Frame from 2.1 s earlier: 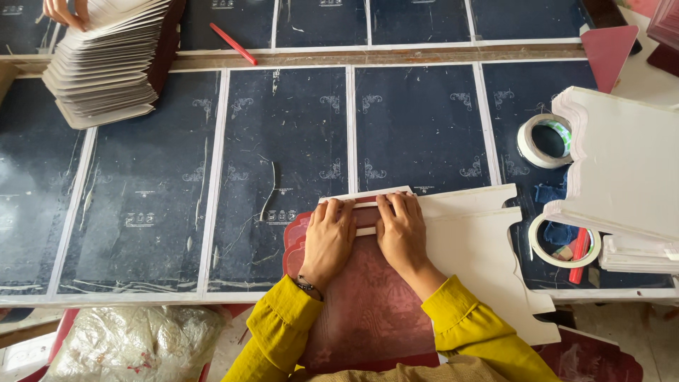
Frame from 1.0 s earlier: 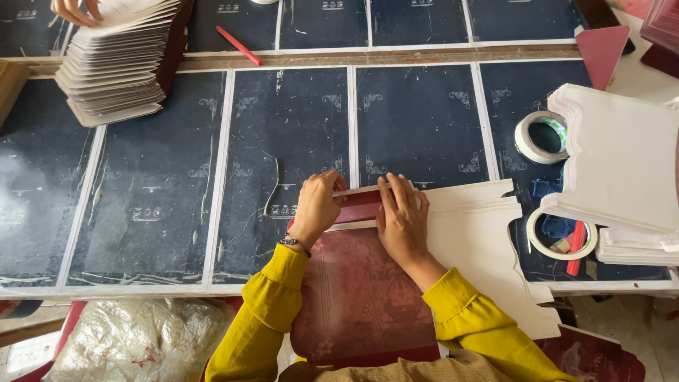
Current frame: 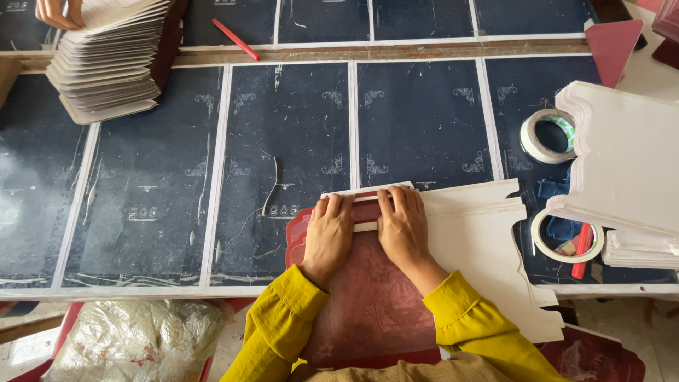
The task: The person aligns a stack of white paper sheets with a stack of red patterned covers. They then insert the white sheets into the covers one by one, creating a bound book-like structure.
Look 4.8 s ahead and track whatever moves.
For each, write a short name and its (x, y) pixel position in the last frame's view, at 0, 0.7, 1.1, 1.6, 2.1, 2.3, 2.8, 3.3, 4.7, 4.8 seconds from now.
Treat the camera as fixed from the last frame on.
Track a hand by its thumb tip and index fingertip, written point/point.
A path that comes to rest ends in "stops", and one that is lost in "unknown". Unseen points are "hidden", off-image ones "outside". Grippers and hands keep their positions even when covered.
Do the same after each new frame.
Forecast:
stack of red and white die-cut covers: (424, 274) (424, 274) (420, 278) (420, 282) (419, 281) (418, 280) (419, 278) (419, 279) (405, 248) (407, 242)
left hand: (351, 220)/(352, 205) (350, 217)/(353, 210) (338, 203)/(343, 195) (345, 208)/(344, 194) (347, 213)/(350, 213) (357, 219)/(354, 204) (357, 220)/(354, 206) (373, 236)/(355, 212) (243, 262)/(218, 245) (228, 260)/(207, 256)
right hand: (386, 216)/(381, 198) (386, 217)/(382, 204) (382, 201)/(385, 207) (388, 213)/(386, 194) (385, 218)/(381, 205) (389, 217)/(383, 200) (388, 216)/(380, 205) (385, 217)/(382, 208) (489, 258)/(500, 237) (493, 258)/(503, 250)

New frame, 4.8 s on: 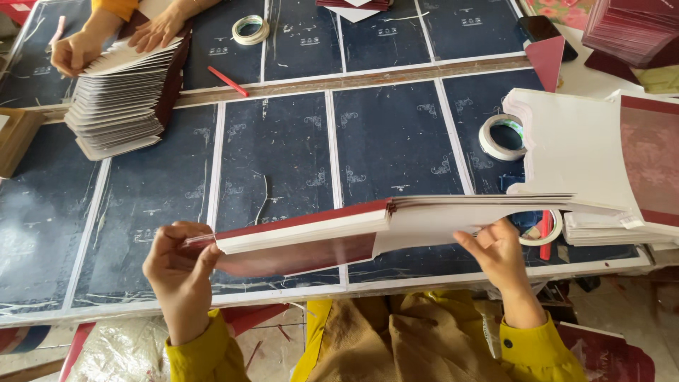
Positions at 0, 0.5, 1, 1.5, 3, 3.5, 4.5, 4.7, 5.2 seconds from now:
stack of red and white die-cut covers: (377, 228) (378, 233) (387, 235) (384, 234) (373, 246) (374, 240) (398, 235) (380, 208) (370, 224)
left hand: (220, 248)/(203, 246) (262, 250)/(274, 230) (267, 259)/(279, 243) (265, 265)/(275, 248) (200, 288)/(194, 279) (217, 278)/(207, 273) (254, 272)/(253, 260) (242, 265)/(231, 270) (266, 265)/(255, 262)
right hand: (460, 242)/(469, 234) (470, 248)/(495, 218) (427, 268)/(453, 204) (463, 274)/(535, 242) (450, 236)/(454, 226) (450, 233)/(452, 218) (451, 241)/(461, 231) (455, 238)/(475, 217) (463, 258)/(463, 213)

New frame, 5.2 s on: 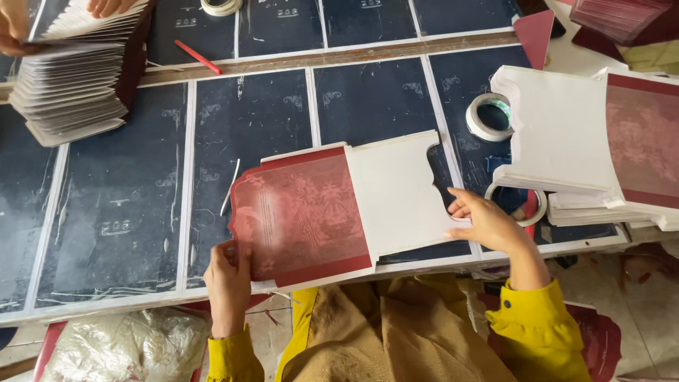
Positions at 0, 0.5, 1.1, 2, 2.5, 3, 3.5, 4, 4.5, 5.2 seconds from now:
stack of red and white die-cut covers: (355, 210) (355, 210) (358, 210) (362, 213) (362, 213) (363, 211) (366, 211) (363, 212) (361, 214) (376, 210)
red and white die-cut cover: hidden hidden hidden hidden hidden (363, 211) (366, 211) (363, 212) (362, 210) (318, 221)
left hand: (247, 255)/(236, 252) (249, 263)/(235, 249) (250, 265)/(238, 251) (252, 268)/(243, 254) (266, 242)/(233, 220) (376, 235)/(368, 200) (374, 232)/(368, 198) (372, 230)/(368, 197) (369, 228)/(369, 199) (308, 197)/(310, 206)
right hand: (449, 241)/(449, 196) (455, 251)/(454, 227) (455, 248)/(455, 229) (455, 259)/(462, 237) (457, 254)/(461, 237) (449, 210)/(453, 212) (432, 162)/(437, 142) (428, 154)/(442, 136) (389, 176)/(363, 174) (326, 215)/(334, 177)

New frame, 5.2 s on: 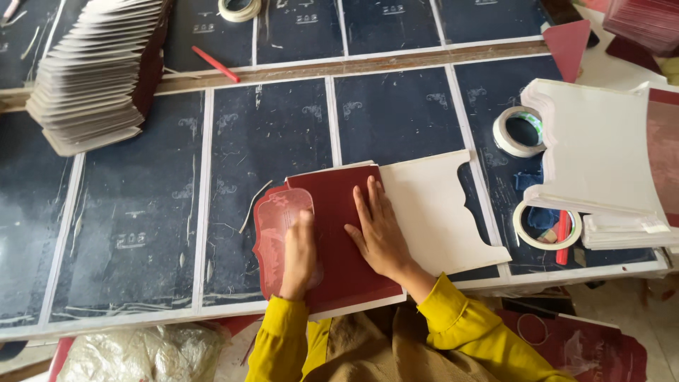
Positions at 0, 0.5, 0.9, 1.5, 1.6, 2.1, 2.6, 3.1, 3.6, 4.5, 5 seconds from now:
red and white die-cut cover: (337, 239) (338, 239) (337, 241) (336, 239) (336, 237) (338, 239) (333, 241) (323, 244) (324, 243) (282, 245) hidden
red and white die-cut cover: hidden hidden hidden hidden hidden hidden (429, 217) (427, 216) (428, 214) (347, 229) (342, 239)
left hand: (328, 214)/(329, 223) (329, 233)/(320, 235) (325, 235)/(320, 232) (325, 234)/(321, 234) (327, 233)/(323, 234) (330, 238)/(321, 235) (370, 245)/(390, 223) (382, 244)/(385, 220) (382, 244)/(387, 219) (363, 242)/(369, 226) (335, 229)/(321, 233)
right hand: (345, 232)/(354, 193) (377, 182)/(375, 185) (371, 189)/(375, 195) (383, 253)/(385, 252) (385, 253)/(394, 252) (393, 285)/(401, 275) (444, 183)/(453, 155) (447, 182)/(454, 157) (448, 180)/(453, 156) (357, 230)/(359, 195) (365, 227)/(359, 206)

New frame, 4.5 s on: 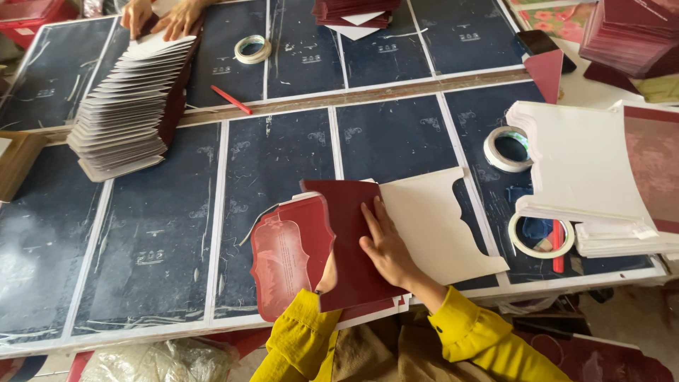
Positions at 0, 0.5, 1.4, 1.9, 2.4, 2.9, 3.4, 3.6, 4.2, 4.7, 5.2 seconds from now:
red and white die-cut cover: (352, 244) (348, 254) (347, 254) (348, 252) (346, 258) (344, 259) (339, 258) (337, 257) hidden hidden hidden
red and white die-cut cover: hidden hidden hidden hidden (433, 235) (433, 236) (435, 227) (430, 225) (356, 249) (353, 252) (351, 252)
left hand: (369, 258)/(374, 243) (341, 245)/(329, 248) (334, 245)/(332, 242) (334, 243)/(332, 242) (340, 259)/(312, 242) (401, 265)/(398, 238) (389, 266)/(396, 238) (388, 266)/(397, 236) (373, 253)/(376, 244) (346, 252)/(329, 249) (339, 248)/(333, 246)
right hand: (361, 243)/(363, 211) (370, 242)/(364, 223) (380, 245)/(386, 247) (391, 288)/(398, 285) (440, 216)/(443, 199) (449, 199)/(455, 178) (446, 197)/(456, 177) (467, 202)/(427, 206) (354, 252)/(359, 214) (371, 240)/(364, 220) (377, 204)/(373, 204)

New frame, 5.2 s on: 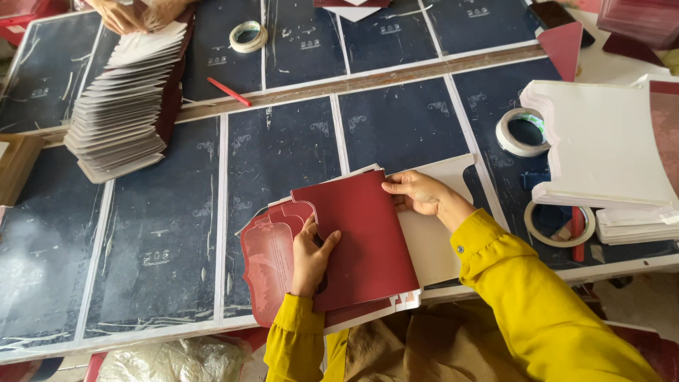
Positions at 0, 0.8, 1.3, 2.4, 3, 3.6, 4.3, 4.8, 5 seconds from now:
stack of red and white die-cut covers: (407, 231) (407, 231) (407, 231) (401, 230) (398, 233) (366, 237) (350, 243) stops
red and white die-cut cover: (354, 242) (353, 242) (353, 239) (343, 243) (340, 249) (320, 249) hidden hidden hidden
left hand: (342, 239)/(336, 237) (341, 238)/(338, 234) (338, 235)/(335, 234) (410, 253)/(411, 226) (397, 255)/(403, 227) (374, 258)/(381, 243) (346, 237)/(340, 237) stops
right hand: (380, 192)/(375, 191) (383, 223)/(387, 220) (392, 254)/(397, 252) (449, 190)/(454, 157) (463, 186)/(449, 176) (391, 225)/(376, 193) (382, 190)/(381, 195) (376, 196)/(382, 199) (381, 231)/(385, 233)

